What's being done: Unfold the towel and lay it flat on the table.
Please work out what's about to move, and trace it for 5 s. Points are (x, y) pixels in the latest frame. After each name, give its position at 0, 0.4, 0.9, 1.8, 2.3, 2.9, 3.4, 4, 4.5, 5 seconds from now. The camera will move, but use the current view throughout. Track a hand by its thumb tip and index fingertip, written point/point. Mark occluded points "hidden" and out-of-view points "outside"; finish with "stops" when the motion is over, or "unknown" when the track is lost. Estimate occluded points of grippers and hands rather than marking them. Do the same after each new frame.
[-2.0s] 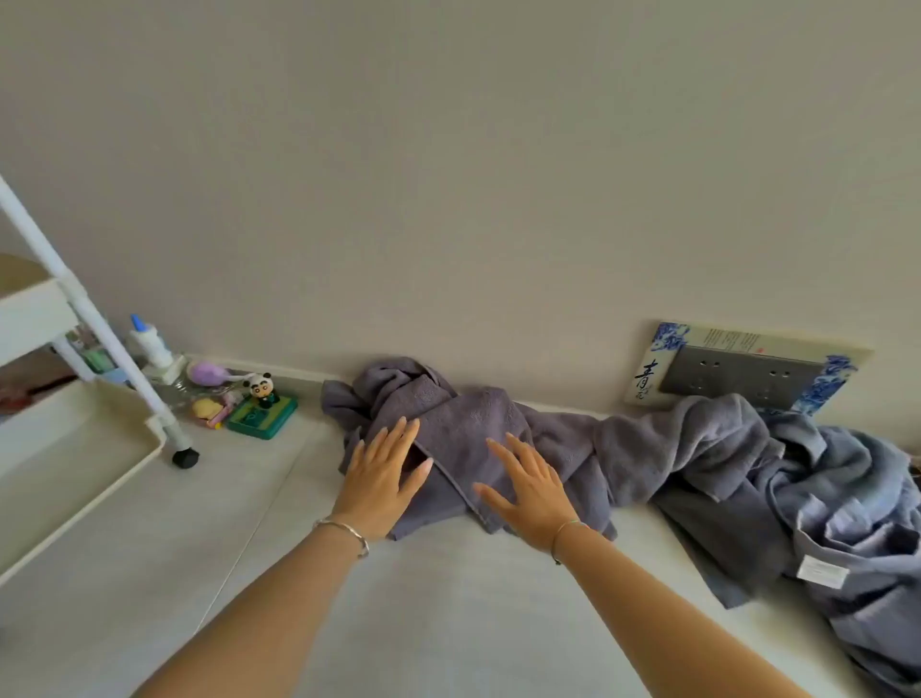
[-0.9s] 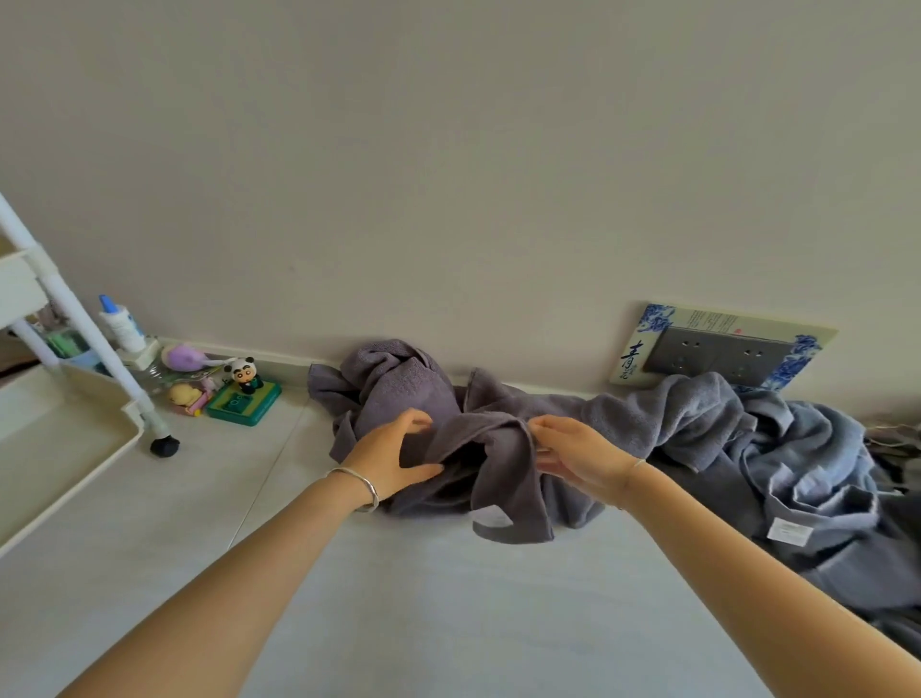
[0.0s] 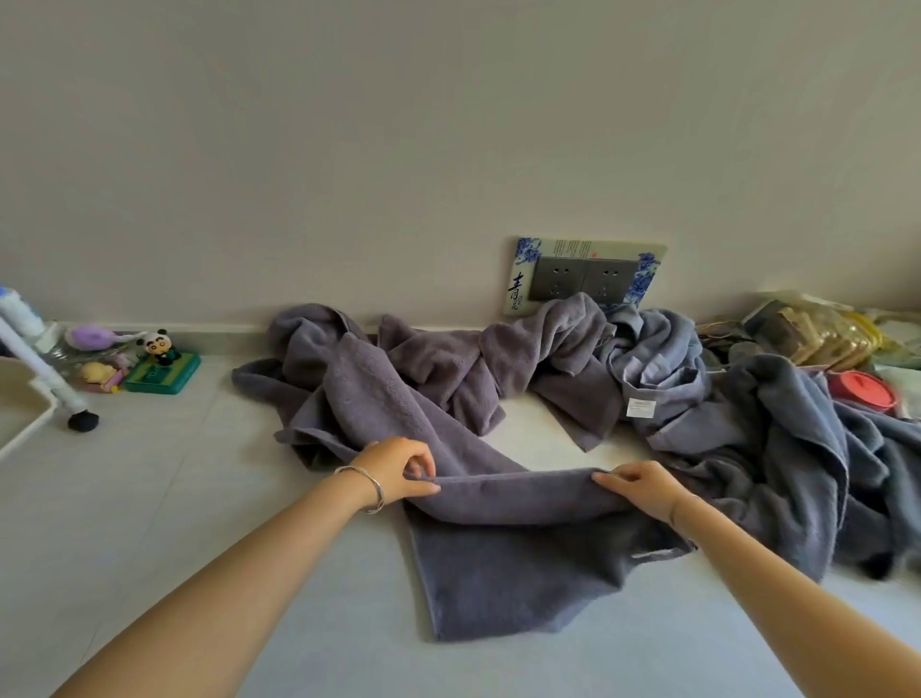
gray-purple bath towel: (439, 468) (430, 473) (398, 462) (400, 539) (397, 554) (390, 525) (381, 532) (344, 519) (315, 533) (274, 513)
left hand: (440, 490)/(431, 479) (396, 487)/(384, 456) (322, 492)/(317, 476) (336, 473)/(339, 457) (315, 441)/(318, 459) (267, 456)/(241, 445) (284, 466)/(277, 450) (165, 463)/(171, 467) (180, 461)/(188, 462) (92, 435)/(86, 419)
right hand: (591, 480)/(612, 504) (441, 492)/(444, 458) (368, 475)/(398, 489) (463, 474)/(475, 472) (311, 496)/(332, 481) (418, 437)/(427, 433) (333, 472)/(352, 495) (259, 452)/(269, 436) (257, 452)/(284, 452) (228, 399)/(233, 385)

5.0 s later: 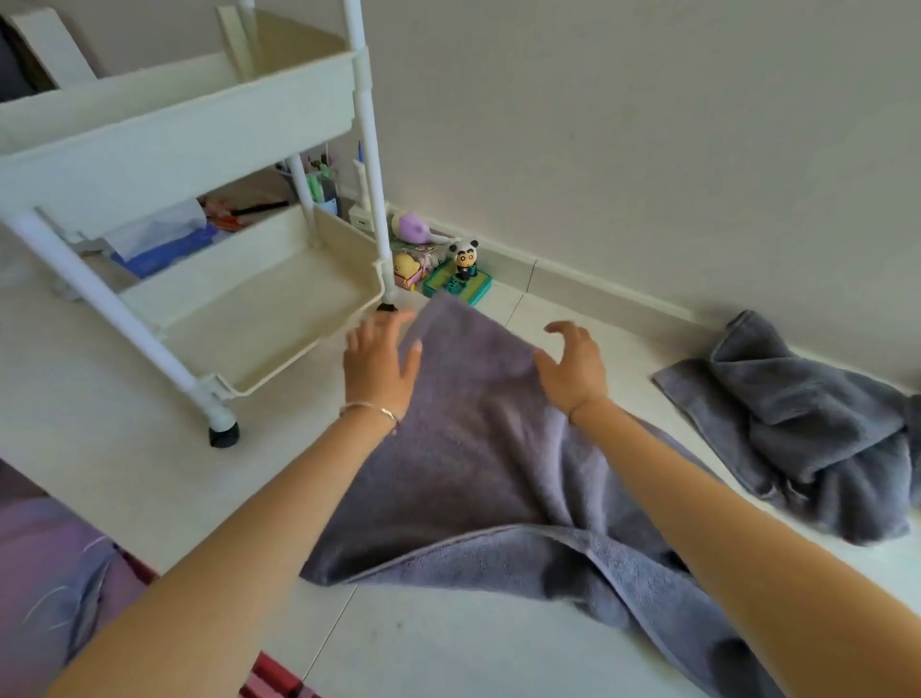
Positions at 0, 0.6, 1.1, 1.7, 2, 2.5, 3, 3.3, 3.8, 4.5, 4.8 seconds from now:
gray-purple bath towel: (561, 511) (566, 513) (643, 545) (645, 619) (626, 620) (630, 622) (624, 634) (649, 646) outside outside outside
left hand: (414, 339)/(409, 319) (417, 408)/(405, 370) (581, 579)/(578, 545) (593, 584)/(585, 546) (675, 599)/(669, 536) (708, 636)/(670, 541) outside/(900, 607) outside outside outside outside
right hand: (539, 351)/(542, 334) (511, 441)/(509, 408) (631, 657)/(636, 616) outside (806, 629)/(807, 608) (886, 602)/(894, 602) outside outside outside outside outside

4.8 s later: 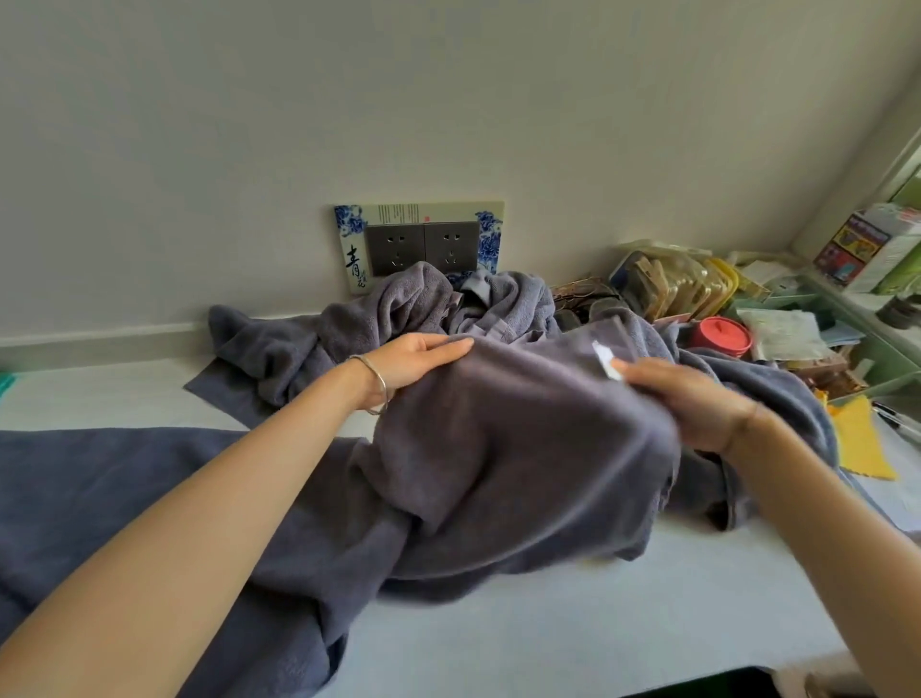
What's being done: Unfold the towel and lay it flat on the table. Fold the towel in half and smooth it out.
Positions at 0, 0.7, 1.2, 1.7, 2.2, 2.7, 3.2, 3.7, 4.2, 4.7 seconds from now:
gray-purple bath towel: (324, 518) (398, 531) (404, 512) (386, 533) (361, 552) (361, 552) (361, 552) (369, 551) (310, 567) (203, 566)
left hand: (472, 341)/(482, 346) (455, 430)/(449, 413) (445, 348)/(439, 356) (447, 425)/(428, 400) (360, 478)/(345, 444) (300, 487)/(280, 455) (500, 452)/(484, 412) (525, 449)/(507, 419) (425, 478)/(417, 444) (103, 578)/(135, 554)
right hand: (609, 367)/(595, 380) (647, 344)/(655, 357) (683, 315)/(683, 320) (558, 372)/(559, 345) (443, 531)/(448, 483) (391, 523)/(399, 473) (620, 384)/(656, 348) (690, 398)/(707, 412) (553, 374)/(536, 348) (181, 488)/(196, 451)

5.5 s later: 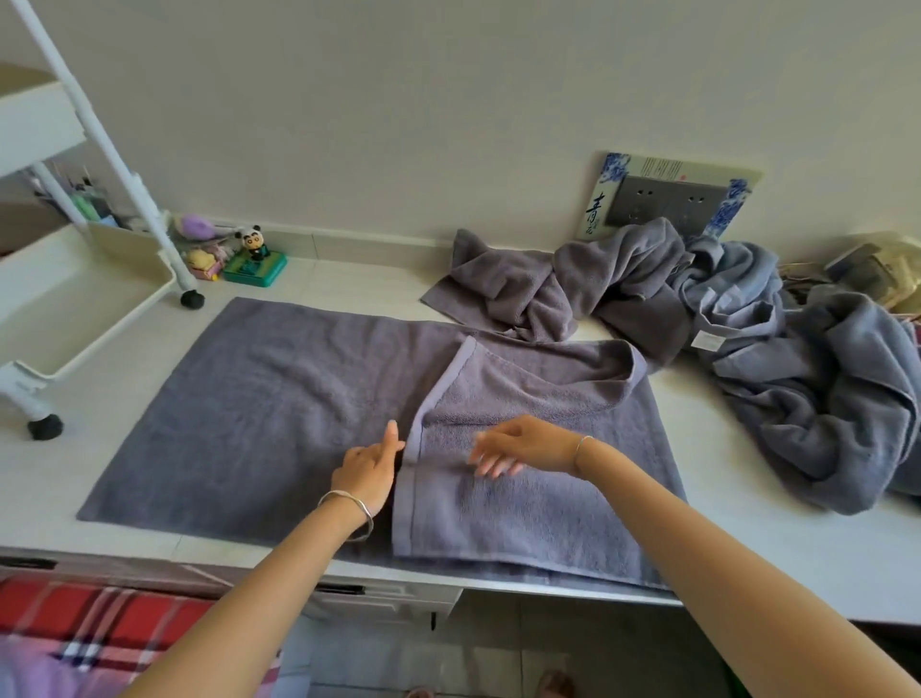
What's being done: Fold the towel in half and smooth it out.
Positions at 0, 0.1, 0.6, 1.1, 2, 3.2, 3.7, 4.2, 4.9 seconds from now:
gray-purple bath towel: (396, 446) (393, 448) (403, 453) (423, 458) (379, 420) (423, 463) (405, 458) (404, 463) (426, 444)
left hand: (391, 424)/(403, 442) (396, 423)/(407, 445) (454, 472)/(440, 463) (464, 450)/(461, 432) (160, 367)/(168, 343) (208, 404)/(200, 406) (170, 388)/(160, 396) (171, 394)/(162, 397) (115, 487)/(102, 461)
right hand: (474, 438)/(474, 467) (500, 427)/(497, 433) (527, 385)/(550, 368) (528, 353)/(538, 354) (288, 232)/(280, 230) (286, 339)/(304, 317) (261, 302)/(271, 303) (264, 315)/(277, 308) (249, 418)/(256, 399)

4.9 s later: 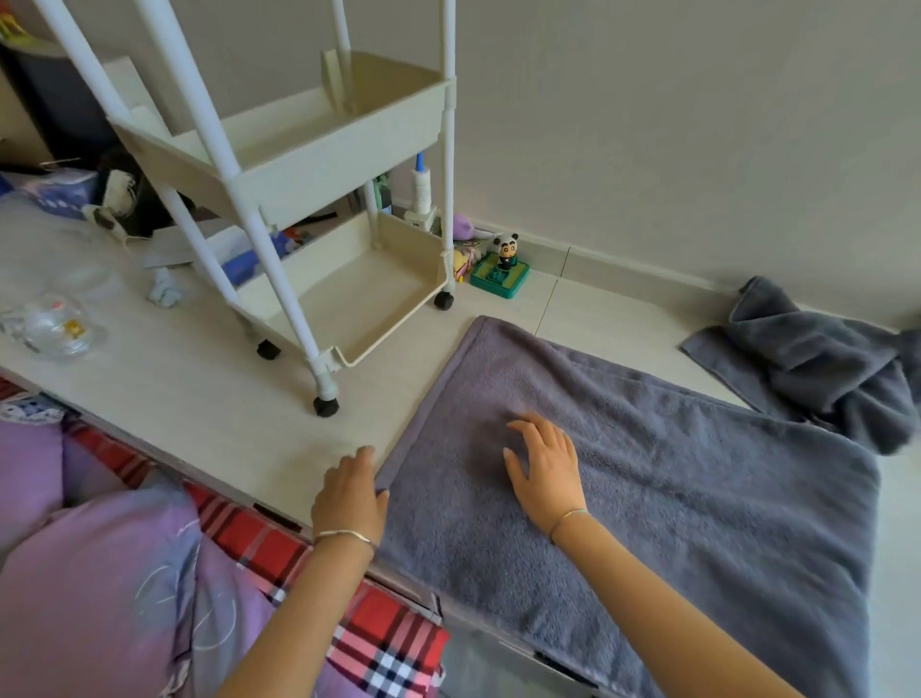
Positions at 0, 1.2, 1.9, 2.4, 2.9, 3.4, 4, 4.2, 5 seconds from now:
gray-purple bath towel: (626, 504) (592, 519) (595, 516) (575, 512) (561, 500) (552, 494) (579, 501) (577, 506) (591, 511)
left hand: (382, 487)/(372, 456) (610, 442)/(581, 397) (607, 449)/(586, 403) (701, 493)/(683, 441) (693, 487)/(677, 441) (695, 487)/(674, 455) (707, 503)/(680, 453) (735, 499)/(692, 456) (778, 575)/(728, 538)
right hand: (507, 450)/(512, 428) (739, 459)/(753, 431) (773, 410)/(782, 399) (830, 514)/(860, 516) (753, 513)/(756, 508) (745, 549)/(766, 557) outside (867, 565)/(890, 577) outside/(844, 693)

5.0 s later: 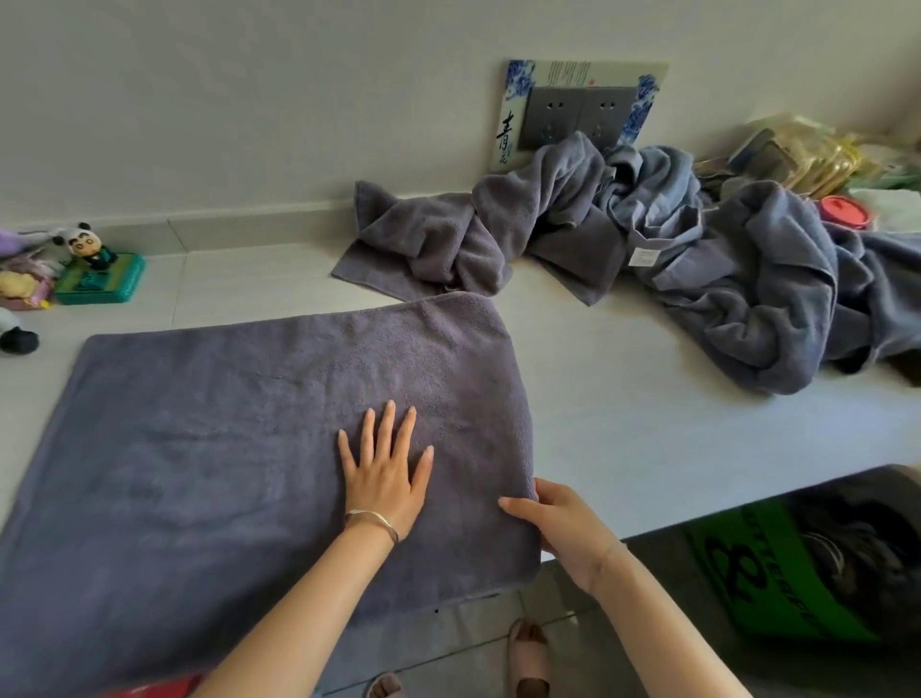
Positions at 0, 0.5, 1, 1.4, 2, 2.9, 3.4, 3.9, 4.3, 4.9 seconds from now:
gray-purple bath towel: (288, 475) (288, 470) (287, 473) (287, 473) (314, 466) (326, 455) (311, 471) (311, 471) (311, 471) (288, 475)
left hand: (429, 436)/(412, 423) (430, 450)/(410, 406) (424, 407)/(405, 370) (413, 409)/(400, 365) (409, 376)/(391, 348) (407, 383)/(391, 359) (408, 378)/(388, 341) (418, 377)/(397, 349) (444, 443)/(426, 417) (315, 452)/(297, 422)
right hand: (499, 497)/(493, 493) (523, 510)/(522, 509) (483, 444)/(492, 410) (509, 390)/(526, 357) (465, 326)/(469, 313) (462, 296)/(480, 284) (447, 323)/(442, 306) (506, 363)/(518, 337) (524, 425)/(540, 387) (467, 388)/(448, 366)

